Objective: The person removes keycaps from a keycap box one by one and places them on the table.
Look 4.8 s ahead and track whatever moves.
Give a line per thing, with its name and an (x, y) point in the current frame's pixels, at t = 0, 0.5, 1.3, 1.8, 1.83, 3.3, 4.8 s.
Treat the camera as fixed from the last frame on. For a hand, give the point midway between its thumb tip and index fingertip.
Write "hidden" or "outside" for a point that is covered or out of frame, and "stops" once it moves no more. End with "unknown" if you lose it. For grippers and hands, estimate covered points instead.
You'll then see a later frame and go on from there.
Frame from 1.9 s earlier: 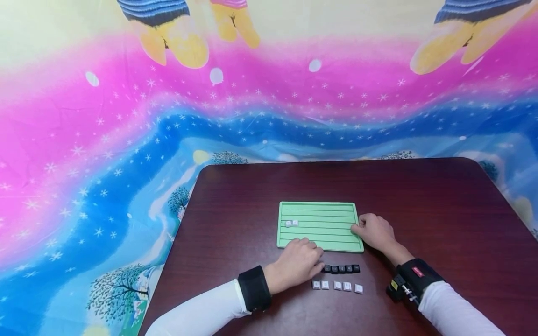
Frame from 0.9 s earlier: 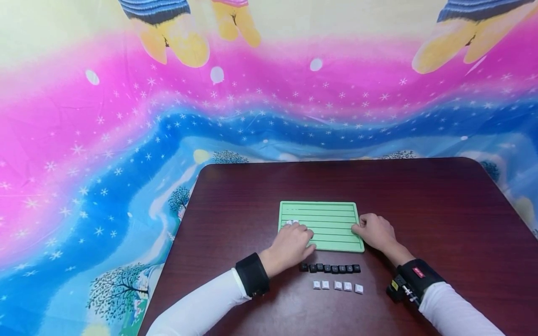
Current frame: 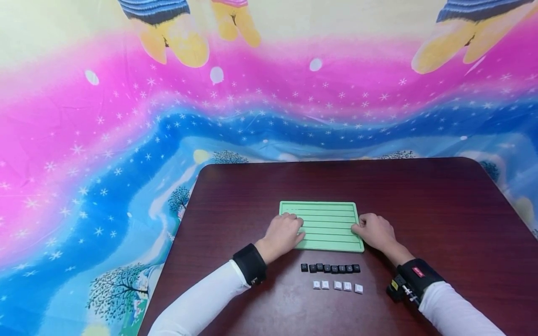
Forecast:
left hand: (304, 231) (300, 227) (299, 220) (299, 221) (299, 221) (298, 222) (301, 229)

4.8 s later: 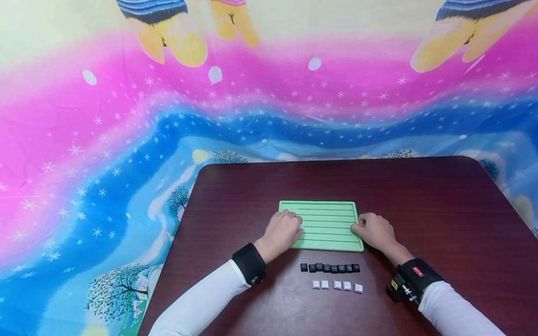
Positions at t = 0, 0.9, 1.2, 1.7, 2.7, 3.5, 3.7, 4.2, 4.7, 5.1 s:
white keycap: (301, 227) (304, 233) (305, 236) (307, 239) (307, 250) (309, 265) (309, 268) (310, 277) (310, 283) (310, 285)
left hand: (300, 229) (306, 234) (306, 236) (308, 240) (308, 251) (310, 266) (310, 271) (312, 279) (309, 282) (310, 284)

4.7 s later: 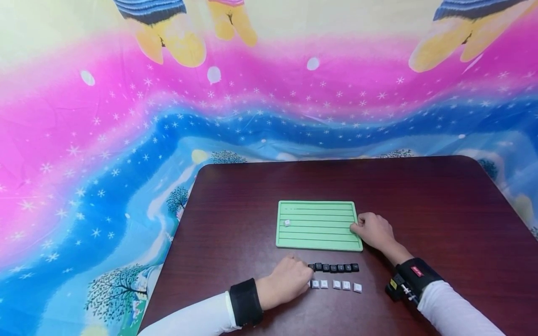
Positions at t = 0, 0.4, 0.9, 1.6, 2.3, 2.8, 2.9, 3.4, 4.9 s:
left hand: (308, 282) (309, 284) (310, 284) (314, 280) (311, 268) (307, 259) (305, 257) (300, 248) (293, 232)

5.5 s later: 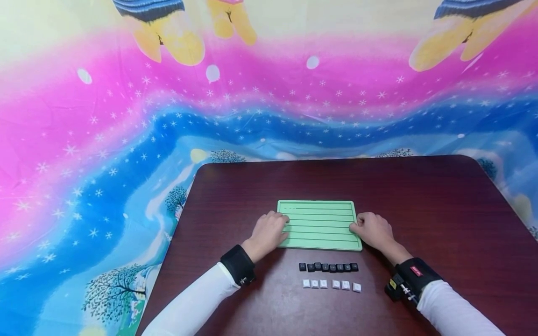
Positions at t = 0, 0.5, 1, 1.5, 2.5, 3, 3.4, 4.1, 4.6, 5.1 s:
white keycap: (287, 222) (287, 222) (287, 222) (288, 222) (287, 221) (288, 223) (288, 224) (289, 230) (291, 234) (294, 237)

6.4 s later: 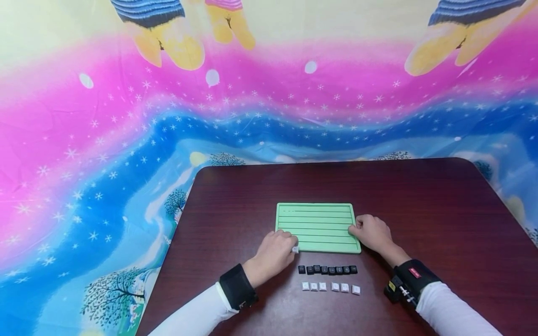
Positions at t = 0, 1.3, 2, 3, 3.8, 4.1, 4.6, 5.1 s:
white keycap: (295, 250) (296, 255) (294, 261) (296, 271) (296, 279) (296, 282) stops
left hand: (296, 251) (296, 256) (295, 262) (296, 273) (297, 281) stops

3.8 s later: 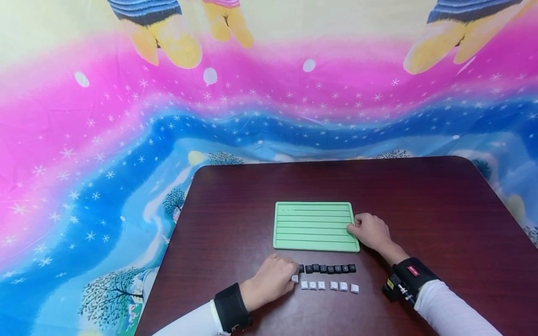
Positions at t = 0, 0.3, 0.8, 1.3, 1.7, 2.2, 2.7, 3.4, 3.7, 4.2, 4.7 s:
left hand: (295, 280) (296, 283) (297, 285) (297, 283) (297, 284) (300, 285) (300, 279) (300, 273) (300, 268) (301, 261) unknown

